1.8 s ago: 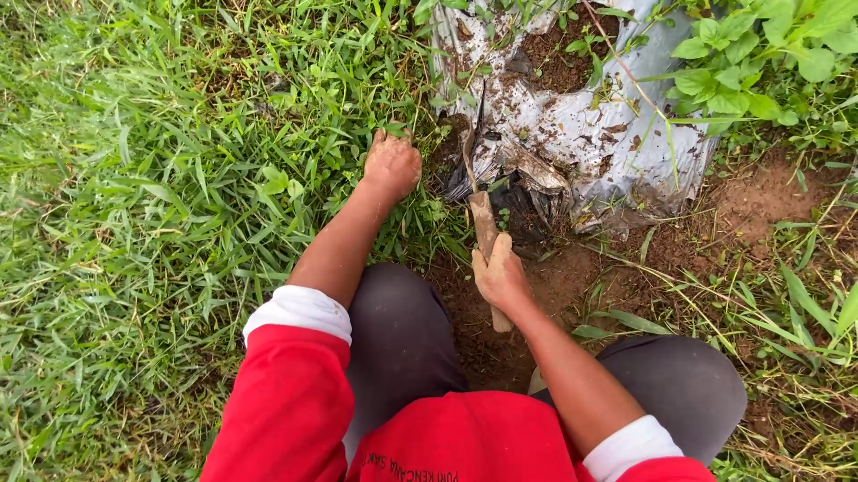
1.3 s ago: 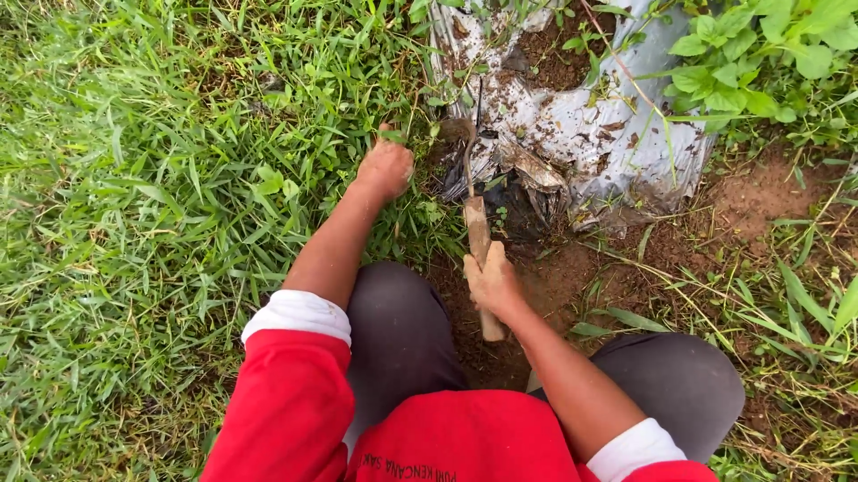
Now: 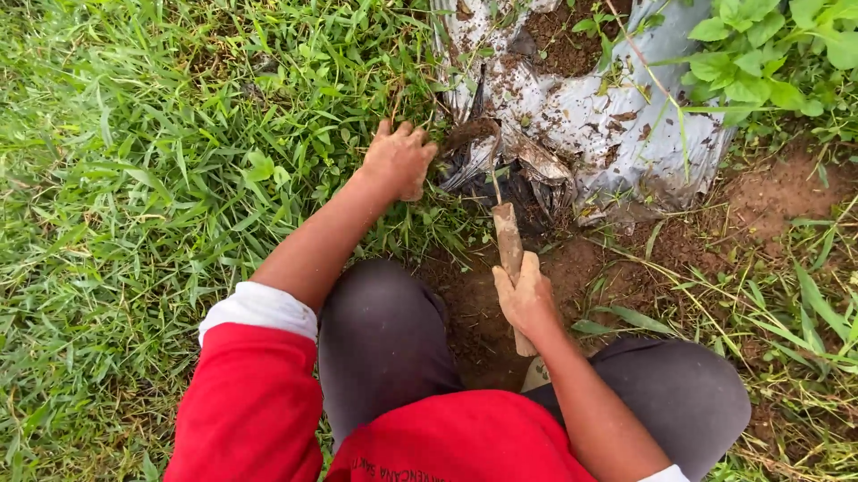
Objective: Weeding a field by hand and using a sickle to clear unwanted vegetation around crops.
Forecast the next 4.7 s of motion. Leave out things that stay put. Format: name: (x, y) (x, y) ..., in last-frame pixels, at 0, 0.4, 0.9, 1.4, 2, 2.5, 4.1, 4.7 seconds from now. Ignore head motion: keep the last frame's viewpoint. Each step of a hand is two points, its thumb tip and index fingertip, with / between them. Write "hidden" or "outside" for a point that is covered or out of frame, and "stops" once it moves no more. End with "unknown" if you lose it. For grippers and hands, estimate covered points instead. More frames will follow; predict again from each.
sickle with wooden handle: (504, 217) (521, 209) (495, 246) (512, 229) (507, 259) (522, 247) (509, 250) (515, 250)
left hand: (413, 182)/(434, 147) (406, 168)/(401, 167) (395, 200)/(392, 203) (406, 197)/(401, 195) (389, 213)/(428, 169) (433, 194)/(434, 183) (415, 244)/(442, 203) (425, 223)/(437, 211)
right hand: (498, 270)/(518, 263) (507, 269)/(525, 264) (505, 301)/(521, 294) (510, 291)/(527, 280) (516, 319)/(533, 312) (516, 307)/(535, 297) (511, 302)/(525, 301) (511, 302)/(522, 303)

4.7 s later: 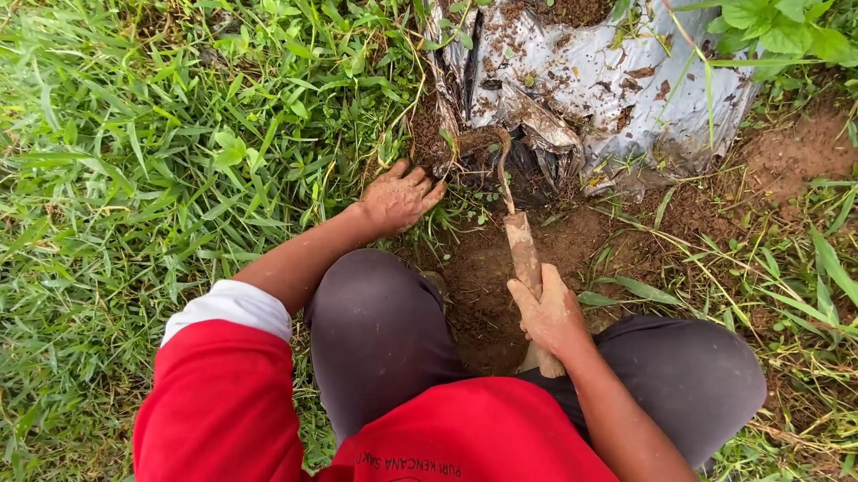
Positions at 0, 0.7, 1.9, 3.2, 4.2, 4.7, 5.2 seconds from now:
sickle with wooden handle: (516, 225) (506, 224) (503, 216) (471, 242) (499, 219) (506, 215) (517, 218)
left hand: (418, 197)/(430, 183) (421, 191)/(411, 192) (394, 196)/(398, 182) (374, 206)/(370, 203) (387, 214)/(381, 213) (390, 216)/(387, 215) (401, 198)/(432, 191)
right hand: (512, 282)/(524, 282) (512, 281)/(529, 270) (494, 281)/(515, 271) (491, 294)/(508, 283) (503, 278)/(516, 275) (503, 276)/(521, 271) (513, 281)/(532, 272)

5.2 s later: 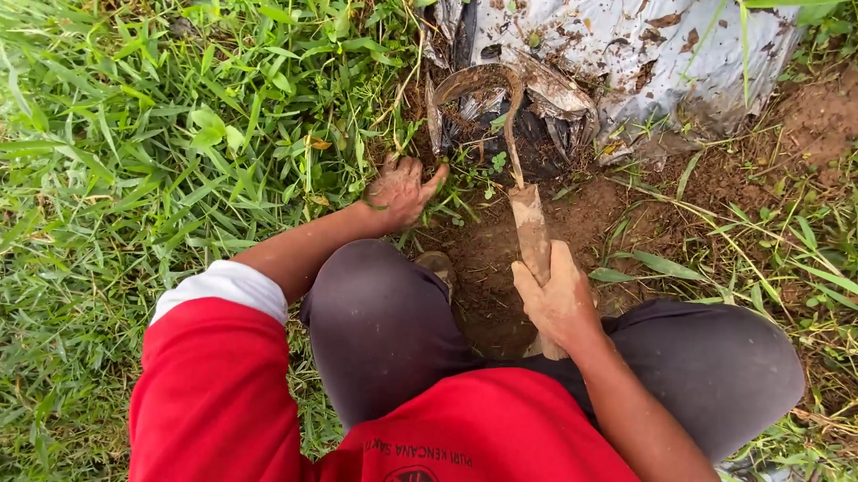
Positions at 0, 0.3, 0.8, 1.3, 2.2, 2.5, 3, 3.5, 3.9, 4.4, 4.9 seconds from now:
sickle with wooden handle: (524, 199) (525, 204) (536, 199) (550, 208) (530, 237) (531, 233) (541, 227) (514, 235) (489, 230) (486, 238) (540, 211)
left hand: (402, 181)/(435, 172) (407, 158)/(425, 157) (391, 161)/(409, 173) (409, 142)/(454, 158) (403, 167)/(412, 179) (372, 210)/(376, 195) (372, 205)/(398, 190) (394, 190)/(400, 181) (382, 196)/(402, 190) (386, 198)/(396, 194) (435, 176)/(443, 182)
right hand: (520, 268)/(541, 257) (520, 269)/(540, 259) (533, 271)/(552, 264) (545, 277)/(564, 270) (538, 297)/(556, 297) (536, 295)/(556, 292) (542, 293)/(561, 287) (524, 296)/(541, 290) (507, 286)/(525, 280) (506, 290)/(523, 284) (540, 278)/(560, 263)

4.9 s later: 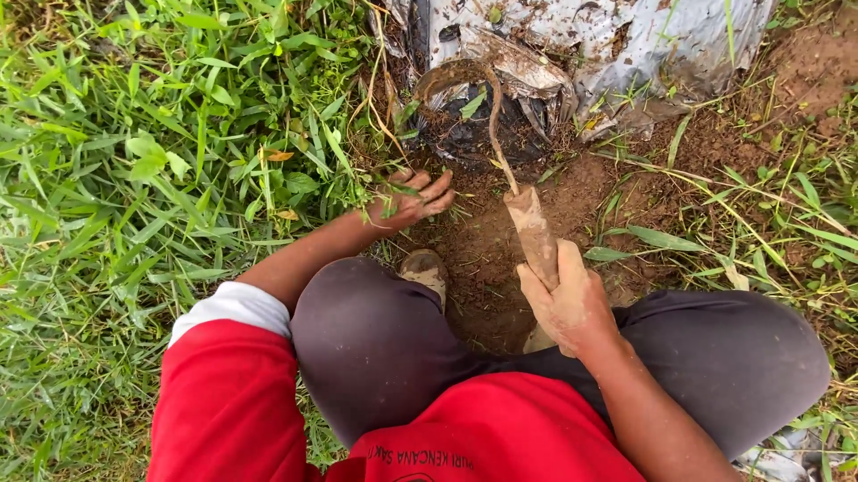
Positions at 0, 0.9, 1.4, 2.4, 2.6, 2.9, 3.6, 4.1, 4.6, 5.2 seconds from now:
sickle with wooden handle: (521, 201) (509, 201) (493, 211) (506, 205) (493, 187) (437, 163) (457, 143) (458, 146) (453, 146) (447, 117)
left hand: (412, 171)/(420, 176) (355, 202)/(357, 202) (358, 204)/(365, 194) (273, 133)/(282, 121) (272, 139)/(281, 124) (279, 145)/(292, 127) (296, 152)/(292, 142) (293, 161)/(281, 147) (240, 188)/(246, 174) (298, 161)/(284, 122)
right hand: (527, 272)/(548, 253) (516, 275)/(539, 253) (507, 283)/(527, 265) (501, 273)/(516, 274) (489, 256)/(503, 261) (438, 218)/(451, 215) (442, 215)/(462, 214) (438, 219)/(448, 230) (444, 216)/(449, 223) (441, 198)/(455, 206)

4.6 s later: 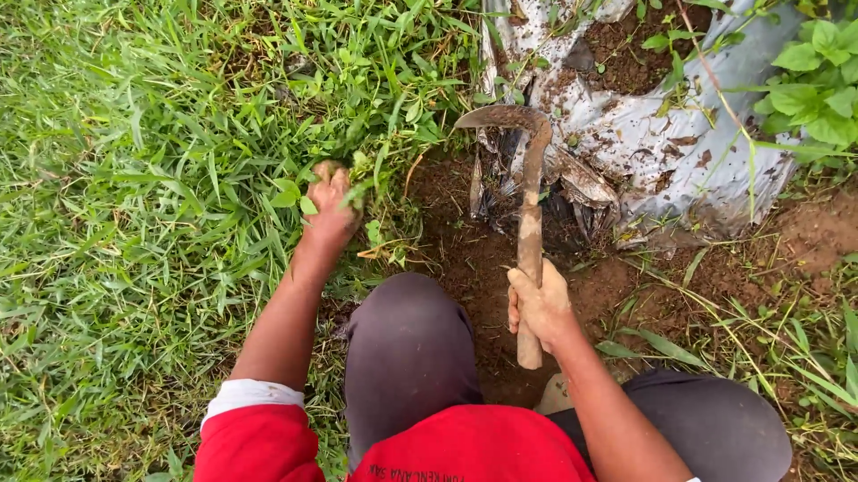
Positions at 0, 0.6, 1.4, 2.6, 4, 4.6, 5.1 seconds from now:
sickle with wooden handle: (531, 222) (534, 200) (480, 207) (487, 208) (479, 189) (458, 229) (463, 267)
bunch of green weeds: hidden hidden hidden (409, 212) (394, 226) (397, 234) (405, 255)
left hand: (351, 211)/(355, 201) (401, 202)/(396, 170) (389, 193)/(392, 162) (413, 218)/(408, 202) (390, 230)/(367, 179) (382, 232)/(377, 224) (386, 258)/(379, 211)
right hand: (510, 274)/(512, 280) (513, 259)/(522, 269) (481, 248)/(494, 252) (508, 258)/(513, 255) (487, 244)/(499, 244) (485, 262)/(487, 256) (497, 303)/(499, 294)

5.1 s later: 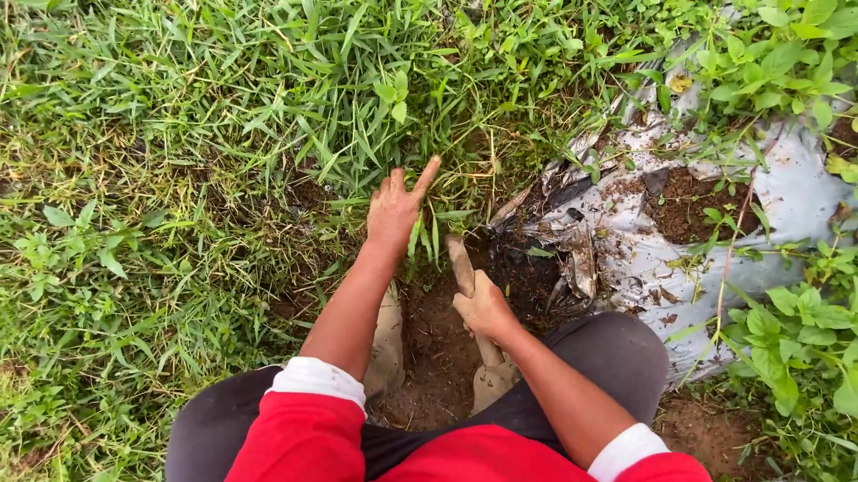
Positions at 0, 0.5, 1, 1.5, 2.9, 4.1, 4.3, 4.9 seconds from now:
sickle with wooden handle: (457, 252) (556, 195) (548, 202) (479, 251) (464, 235) (535, 112) (411, 213) (414, 263)
bunch of green weeds: (421, 208) (416, 204) (439, 208) (415, 224) (373, 242) (365, 228) (359, 225) (342, 237)
left hand: (404, 197)/(432, 159) (404, 195)/(427, 176) (433, 195)/(461, 187) (408, 208)/(419, 201) (377, 272)/(385, 248) (378, 254)/(376, 207) (378, 250)/(367, 204) (369, 263)/(362, 207)
right hand: (461, 298)/(466, 293) (512, 246)/(520, 247) (511, 254)/(518, 255) (476, 296)/(481, 293) (471, 283)/(473, 278) (475, 191)/(488, 180) (432, 265)/(437, 248) (430, 287)/(428, 278)

